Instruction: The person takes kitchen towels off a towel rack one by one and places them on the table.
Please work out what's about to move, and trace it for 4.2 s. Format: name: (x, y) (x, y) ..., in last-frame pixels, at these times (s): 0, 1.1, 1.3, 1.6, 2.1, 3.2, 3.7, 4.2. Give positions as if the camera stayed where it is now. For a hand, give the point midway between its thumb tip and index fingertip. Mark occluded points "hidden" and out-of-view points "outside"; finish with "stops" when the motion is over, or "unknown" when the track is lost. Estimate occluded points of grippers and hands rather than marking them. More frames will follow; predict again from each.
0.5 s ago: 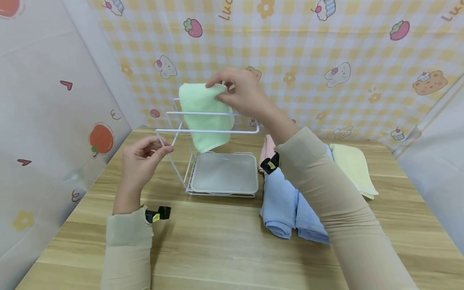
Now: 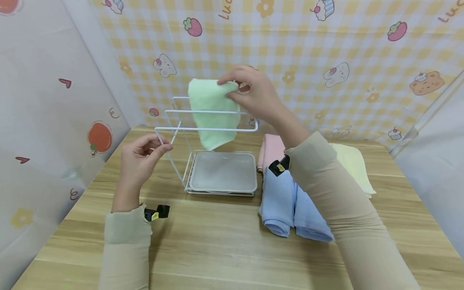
light green towel: (215, 113) (243, 101) (247, 96) (253, 93) (269, 84) (306, 103) (328, 126) (347, 147)
right hand: (219, 89) (260, 78) (269, 75) (279, 75) (299, 72) (334, 90) (355, 108) (373, 125)

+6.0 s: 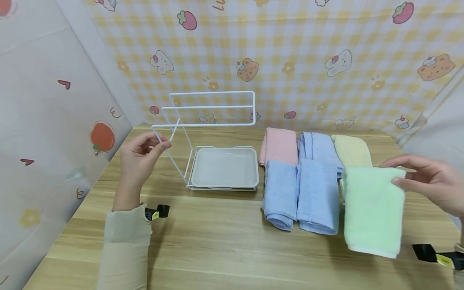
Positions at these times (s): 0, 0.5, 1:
light green towel: (373, 209) (359, 201) (360, 201)
right hand: (389, 174) (372, 171) (367, 171)

